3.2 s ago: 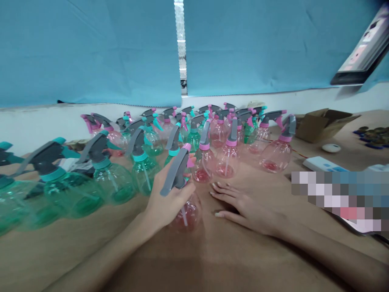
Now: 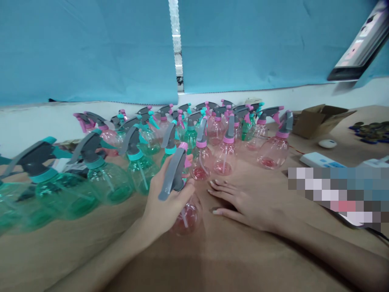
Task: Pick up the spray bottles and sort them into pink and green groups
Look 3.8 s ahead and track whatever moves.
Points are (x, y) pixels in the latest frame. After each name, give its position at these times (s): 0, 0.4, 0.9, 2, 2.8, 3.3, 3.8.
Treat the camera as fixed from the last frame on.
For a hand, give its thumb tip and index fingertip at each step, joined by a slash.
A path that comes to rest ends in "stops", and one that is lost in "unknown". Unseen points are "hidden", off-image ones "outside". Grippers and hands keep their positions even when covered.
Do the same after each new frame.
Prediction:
pink spray bottle with gray trigger: hidden (182, 194) (182, 194) (181, 196) (188, 203) (212, 208) (272, 194)

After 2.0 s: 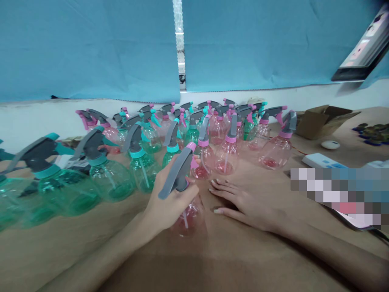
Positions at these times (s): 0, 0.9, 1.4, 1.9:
pink spray bottle with gray trigger: (183, 194) (190, 201) (215, 207) (275, 193)
left hand: (191, 182)/(194, 171) (197, 187)/(201, 162) (230, 188)/(214, 151) (303, 196)/(273, 146)

